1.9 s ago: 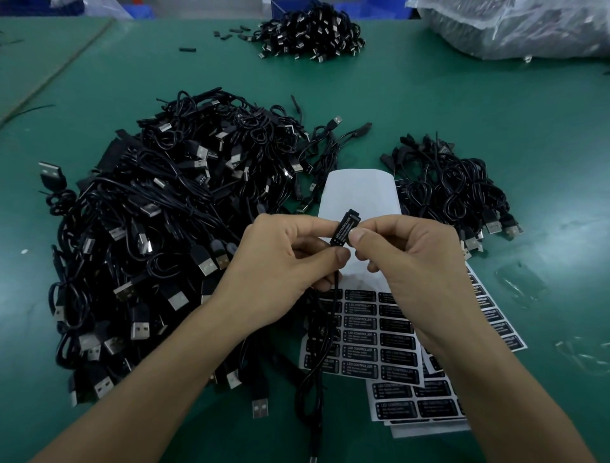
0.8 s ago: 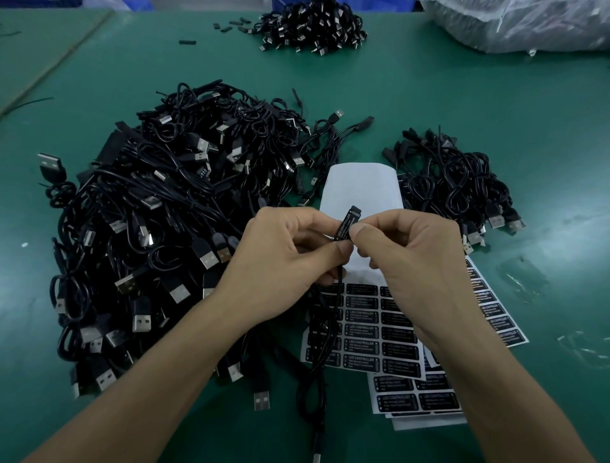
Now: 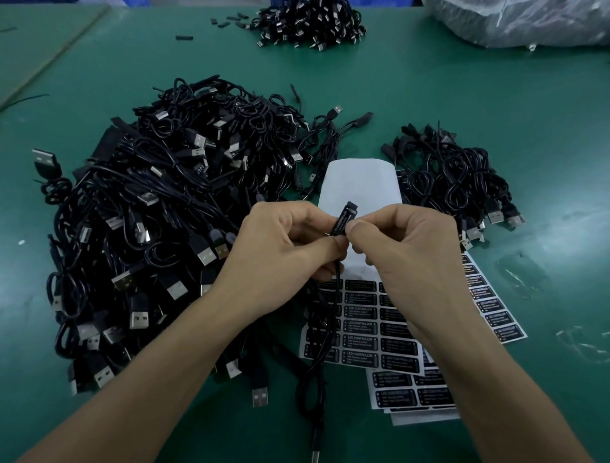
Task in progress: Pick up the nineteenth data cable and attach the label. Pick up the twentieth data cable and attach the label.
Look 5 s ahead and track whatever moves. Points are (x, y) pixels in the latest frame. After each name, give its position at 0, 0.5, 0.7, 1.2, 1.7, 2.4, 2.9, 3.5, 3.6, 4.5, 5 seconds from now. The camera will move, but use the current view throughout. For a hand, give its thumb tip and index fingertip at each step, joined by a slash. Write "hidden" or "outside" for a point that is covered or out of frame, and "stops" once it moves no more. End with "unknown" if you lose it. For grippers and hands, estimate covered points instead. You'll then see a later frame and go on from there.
black USB cable: (322, 347) (322, 348) (323, 348) (329, 340) (420, 202) hidden hidden hidden hidden hidden hidden
black USB cable: hidden hidden hidden hidden hidden hidden (192, 165) (332, 204) (322, 254) (272, 344) (269, 360)
black printed label: (344, 220) (345, 218) (351, 214) (336, 193) (319, 185) hidden hidden hidden hidden hidden hidden
half-used white sheet of black labels: (361, 272) (361, 272) (361, 272) (361, 272) (361, 272) (361, 272) (361, 272) (361, 272) (361, 272) (367, 265) (357, 257)
left hand: (343, 242)/(346, 238) (342, 242)/(344, 242) (342, 245)/(342, 247) (335, 212)/(337, 217) (243, 144)/(272, 180) (330, 237)/(312, 262) (312, 258)/(314, 259) (233, 145)/(281, 151) (225, 144)/(279, 157) (305, 190)/(317, 213) (365, 249)/(330, 247)
right hand: (349, 226)/(346, 235) (346, 218)/(369, 223) (335, 218)/(342, 224) (328, 213)/(319, 247) (391, 211)/(397, 217) (293, 163)/(295, 174) (208, 163)/(231, 190) (331, 193)/(340, 218) (324, 249)/(340, 266) (390, 227)/(398, 205) (355, 250)/(362, 218)

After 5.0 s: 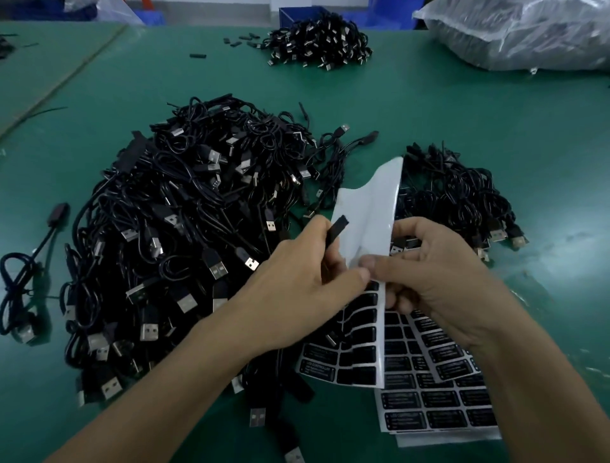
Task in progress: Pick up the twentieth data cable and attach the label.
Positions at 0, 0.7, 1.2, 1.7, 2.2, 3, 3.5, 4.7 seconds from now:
black USB cable: (276, 377) (276, 381) (276, 385) (278, 385) (278, 387) (276, 361) (279, 362) (281, 370)
black printed label: hidden hidden hidden hidden hidden (333, 257) (349, 234) (348, 231)
half-used white sheet of black labels: (364, 275) (356, 269) (350, 274) (351, 275) (354, 277) (362, 286) stops
left hand: (373, 268)/(337, 265) (385, 287)/(320, 251) (370, 288)/(322, 256) (373, 295)/(320, 260) (351, 281)/(327, 264) (319, 246)/(286, 234) (299, 214)/(313, 241) (334, 233)/(345, 244)
right hand: (362, 269)/(368, 236) (346, 246)/(389, 249) (347, 247)/(387, 258) (349, 252)/(390, 258) (351, 255)/(390, 262) (333, 264)/(339, 251) (351, 237)/(351, 248) (350, 235)/(348, 244)

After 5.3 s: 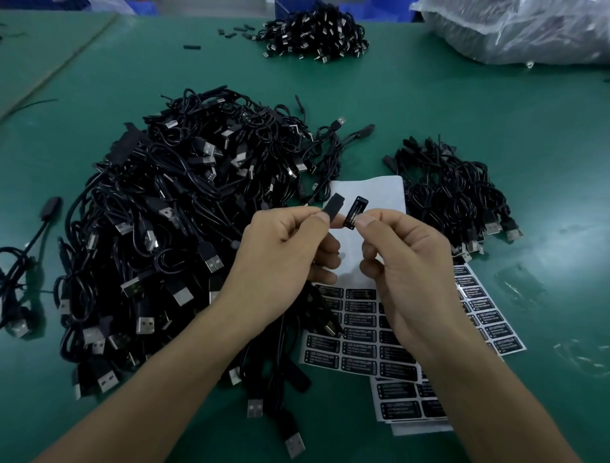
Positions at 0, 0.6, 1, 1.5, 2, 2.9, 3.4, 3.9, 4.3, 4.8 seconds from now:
black USB cable: (277, 363) (281, 362) (285, 363) (312, 358) (313, 358) (312, 362) stops
left hand: (320, 216)/(347, 229) (344, 231)/(340, 233) (346, 238)/(352, 244) (337, 234)/(348, 235) (341, 239)/(346, 238) (343, 243)/(345, 242) stops

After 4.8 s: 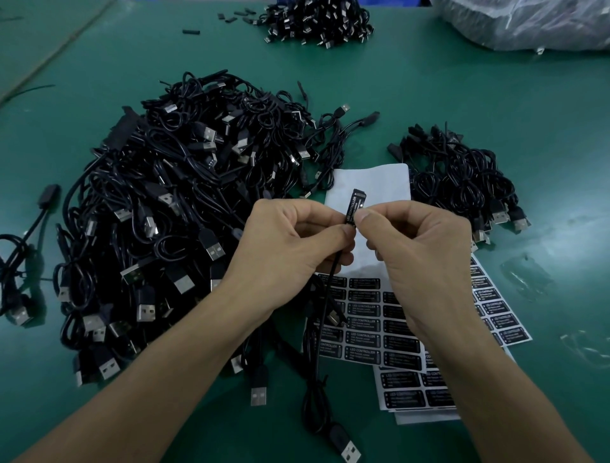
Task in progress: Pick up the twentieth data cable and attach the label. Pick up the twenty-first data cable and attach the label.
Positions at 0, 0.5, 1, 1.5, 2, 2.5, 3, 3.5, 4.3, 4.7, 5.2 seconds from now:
black USB cable: (315, 353) (316, 354) (318, 352) (309, 359) (351, 282) (496, 145) (480, 208) (480, 208) (480, 208) hidden hidden
black USB cable: hidden hidden hidden hidden hidden hidden hidden (217, 145) (289, 274) (280, 274) (279, 330)
black printed label: (355, 206) (356, 207) (357, 204) (360, 212) (411, 143) (453, 86) hidden hidden hidden hidden hidden
left hand: (350, 232)/(350, 234) (350, 231)/(352, 234) (349, 230)/(351, 234) (366, 225)/(356, 244) (282, 155)/(285, 171) (325, 199)/(324, 222) (341, 241)/(334, 256) (329, 245)/(325, 256) (249, 142)/(291, 170) (287, 159)/(311, 172) (344, 213)/(325, 241)
right hand: (355, 210)/(357, 224) (356, 210)/(357, 226) (355, 209)/(364, 211) (370, 195)/(356, 230) (306, 268)/(313, 260) (470, 138)/(472, 142) (268, 166)/(271, 178) (228, 146)/(234, 165) (343, 283)/(327, 279) (403, 220)/(412, 221) (380, 254)/(382, 184)

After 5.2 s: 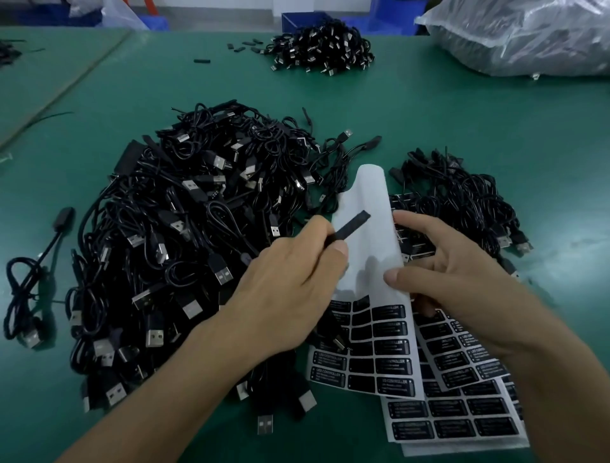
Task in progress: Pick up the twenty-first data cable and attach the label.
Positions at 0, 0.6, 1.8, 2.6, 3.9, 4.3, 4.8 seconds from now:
black USB cable: (284, 355) (283, 365) (285, 355) (287, 346) (291, 343) stops
black printed label: (361, 305) hidden (349, 290) (358, 261) (369, 239) (362, 250) (358, 253)
left hand: (347, 240)/(330, 266) (372, 310)/(334, 280) (339, 273)/(307, 262) (334, 254)/(294, 244) (324, 218)/(338, 251) (354, 243)/(347, 247) (351, 243)/(347, 252)
right hand: (383, 278)/(385, 210) (362, 300)/(352, 252) (368, 294)/(366, 253) (371, 248)/(374, 269) (369, 245)/(367, 246) (350, 266)/(352, 266) (346, 266)/(349, 248)

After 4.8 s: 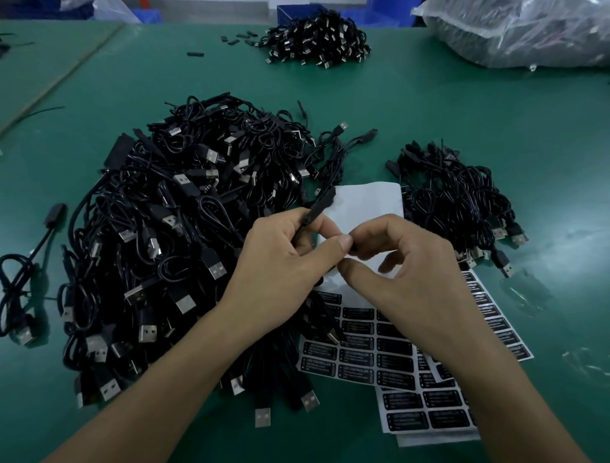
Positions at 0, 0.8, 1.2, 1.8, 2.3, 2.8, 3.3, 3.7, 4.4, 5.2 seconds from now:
black USB cable: (288, 339) (294, 326) (297, 326) (299, 325) (302, 333) (291, 337) (290, 347) (288, 352) stops
black printed label: (352, 246) (350, 213) (358, 218) (357, 215) (383, 211) (374, 214) (364, 220) (361, 223) (357, 227) (357, 228)
left hand: (346, 237)/(341, 246) (336, 210)/(336, 216) (343, 213)/(345, 219) (340, 210)/(335, 218) (300, 178)/(347, 214) (329, 219)/(347, 216) (321, 221)/(346, 266) (330, 234)/(355, 273) (339, 239)/(359, 276) (342, 239)/(348, 280)
right hand: (340, 260)/(344, 241) (339, 244)/(331, 240) (344, 235)/(340, 236) (349, 233)/(345, 238) (367, 220)/(377, 236) (368, 226)/(368, 234) (359, 232)/(351, 242) (357, 235)/(354, 251) (351, 236)/(350, 253) (349, 237)/(354, 254)

